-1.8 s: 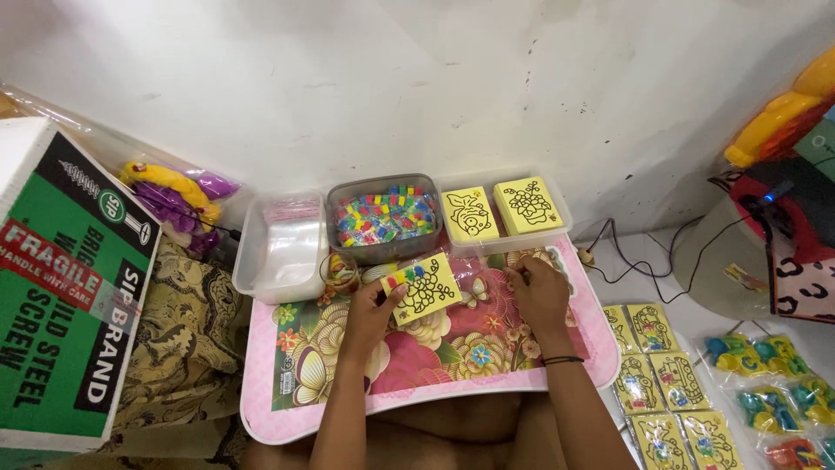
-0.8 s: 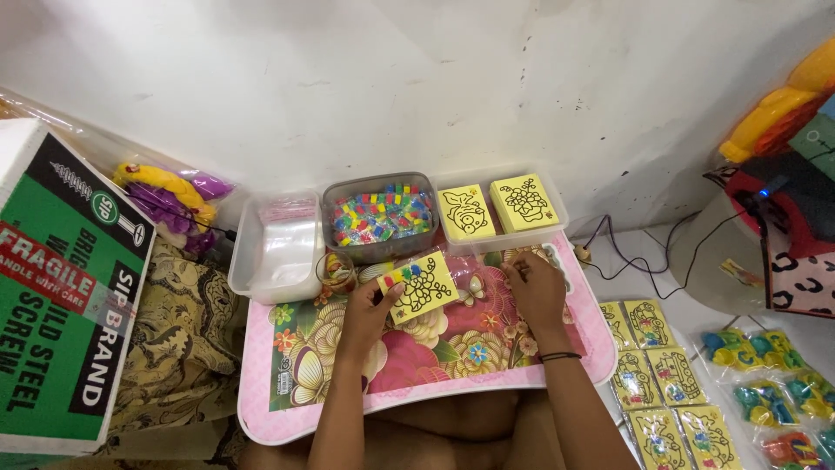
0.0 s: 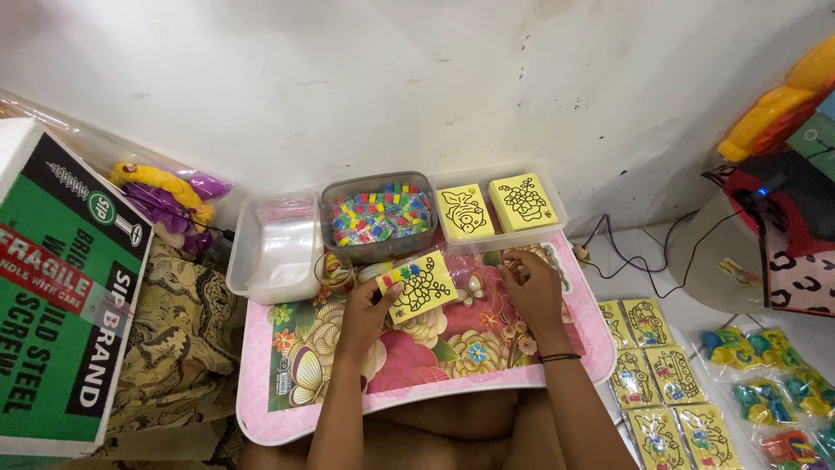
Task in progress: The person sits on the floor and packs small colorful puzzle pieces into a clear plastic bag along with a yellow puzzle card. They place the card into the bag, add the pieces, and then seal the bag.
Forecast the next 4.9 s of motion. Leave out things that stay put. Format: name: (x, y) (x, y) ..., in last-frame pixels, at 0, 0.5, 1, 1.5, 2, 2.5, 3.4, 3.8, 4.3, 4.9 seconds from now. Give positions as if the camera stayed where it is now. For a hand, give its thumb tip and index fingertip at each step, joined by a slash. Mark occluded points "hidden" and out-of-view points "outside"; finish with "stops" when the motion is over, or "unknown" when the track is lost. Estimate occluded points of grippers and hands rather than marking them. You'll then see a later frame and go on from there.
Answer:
right hand: (502, 270)/(504, 259) (500, 276)/(502, 253) (512, 255)/(501, 248) (504, 263)/(501, 264) (503, 269)/(506, 265) (506, 271)/(507, 268) (505, 269)/(507, 270) (504, 267)/(506, 270) (504, 271)/(507, 272) (502, 274)/(504, 273)

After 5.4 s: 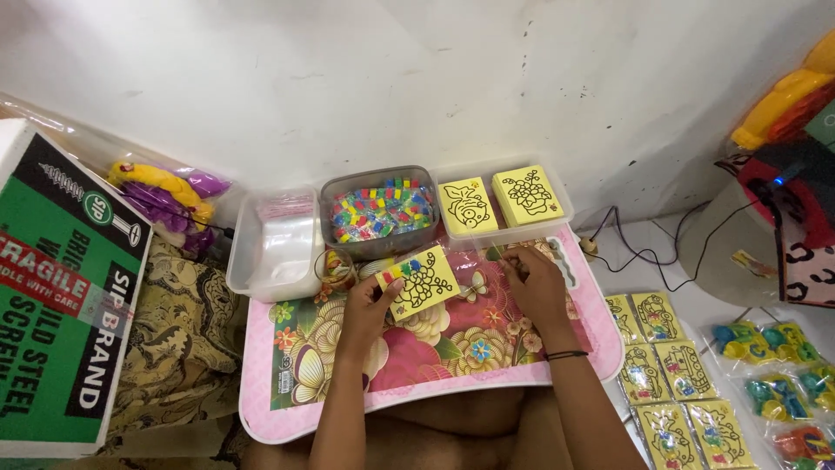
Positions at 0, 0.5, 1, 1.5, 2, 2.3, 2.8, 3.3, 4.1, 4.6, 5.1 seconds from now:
left hand: (400, 280)/(404, 283) (399, 281)/(404, 284) (398, 280)/(404, 279) (398, 281)/(404, 278) (399, 282)/(405, 283) (401, 286)/(407, 291) (410, 298)/(410, 305) (406, 297)/(408, 296) (409, 296)/(406, 306) (409, 297)/(407, 303) (405, 290)/(403, 304)
right hand: (503, 264)/(502, 259) (510, 256)/(502, 253) (503, 262)/(505, 252) (492, 263)/(486, 260) (450, 276)/(449, 267) (444, 279)/(444, 277) (445, 281)/(444, 275) (452, 278)/(454, 274) (448, 286)/(446, 280) (445, 293)/(438, 296) (444, 296)/(435, 298)

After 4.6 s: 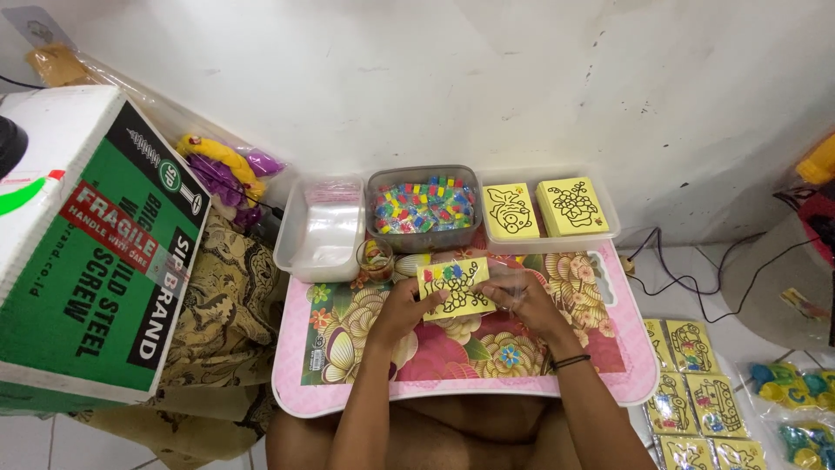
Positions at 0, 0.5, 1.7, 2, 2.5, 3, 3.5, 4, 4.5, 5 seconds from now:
yellow picture card in clear bag with colorful pieces: (457, 287) (457, 285) (460, 289) (460, 289) (463, 289) (464, 290) (450, 279) (452, 280) (443, 267) (481, 282)
left hand: (445, 291)/(442, 297) (442, 284)/(438, 298) (442, 291)/(446, 296) (442, 289)/(447, 292) (445, 291)/(449, 292) (451, 287)/(448, 301) (436, 283)/(439, 295) (439, 284)/(442, 289) (432, 271)/(434, 281) (471, 295)/(479, 300)
right hand: (483, 292)/(475, 294) (481, 295)/(472, 296) (483, 287)/(468, 279) (483, 289)/(468, 277) (475, 285)/(470, 274) (473, 289)/(469, 277) (552, 255)/(517, 264) (517, 258)/(515, 271) (529, 253)/(519, 280) (498, 274)/(516, 298)

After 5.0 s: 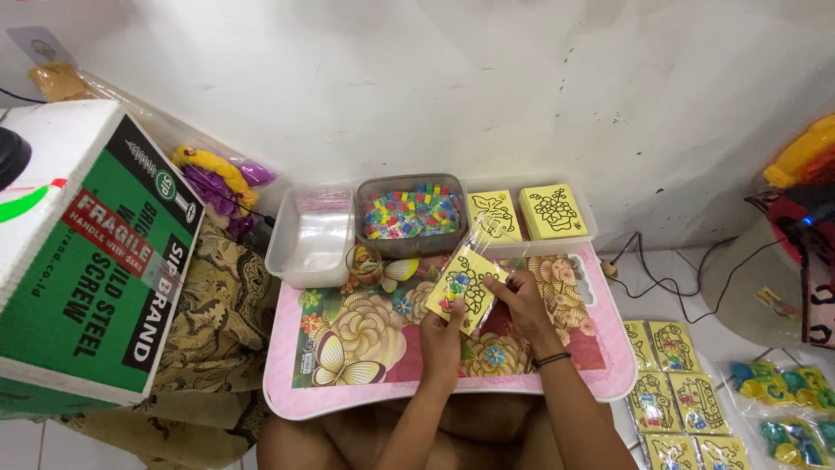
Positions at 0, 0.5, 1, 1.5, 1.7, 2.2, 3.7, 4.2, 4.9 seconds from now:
yellow picture card in clear bag with colorful pieces: (466, 287) (473, 303) (471, 304) (461, 297) (461, 297) (453, 280) (449, 276) (449, 279) (454, 286)
left hand: (457, 300)/(465, 305) (436, 278)/(443, 278) (456, 301)/(451, 304) (449, 289)/(443, 298) (447, 288)/(443, 299) (437, 278)/(441, 284) (437, 277)/(433, 289) (435, 278)/(435, 290) (437, 286)/(442, 284)
right hand: (482, 278)/(499, 301) (482, 286)/(488, 294) (478, 283)/(490, 303) (479, 286)/(494, 301) (479, 287)/(492, 302) (465, 300)/(478, 236) (470, 303)/(468, 250) (476, 292)/(478, 254) (474, 286)/(487, 248)

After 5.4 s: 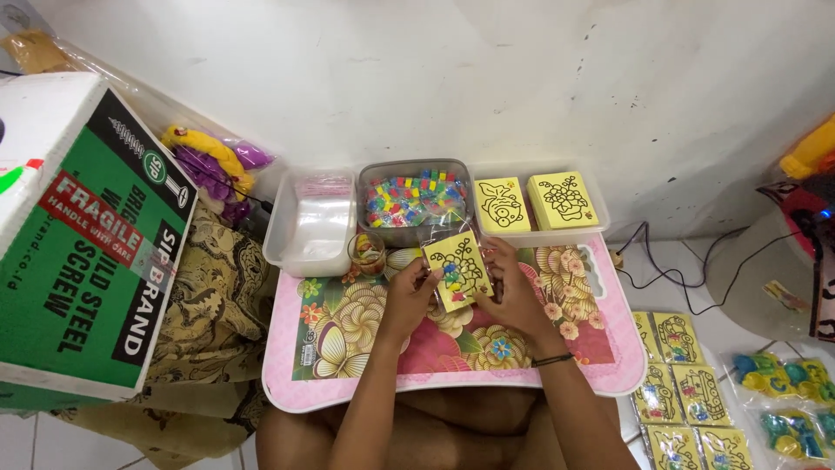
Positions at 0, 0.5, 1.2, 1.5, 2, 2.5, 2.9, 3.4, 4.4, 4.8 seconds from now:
right hand: (470, 292)/(484, 234) (478, 299)/(472, 240) (485, 279)/(495, 237) (479, 282)/(494, 236) (478, 304)/(476, 241) (482, 298)/(480, 239) (490, 281)/(493, 236) (480, 275)/(492, 237) (480, 296)/(477, 236) (482, 296)/(478, 238)

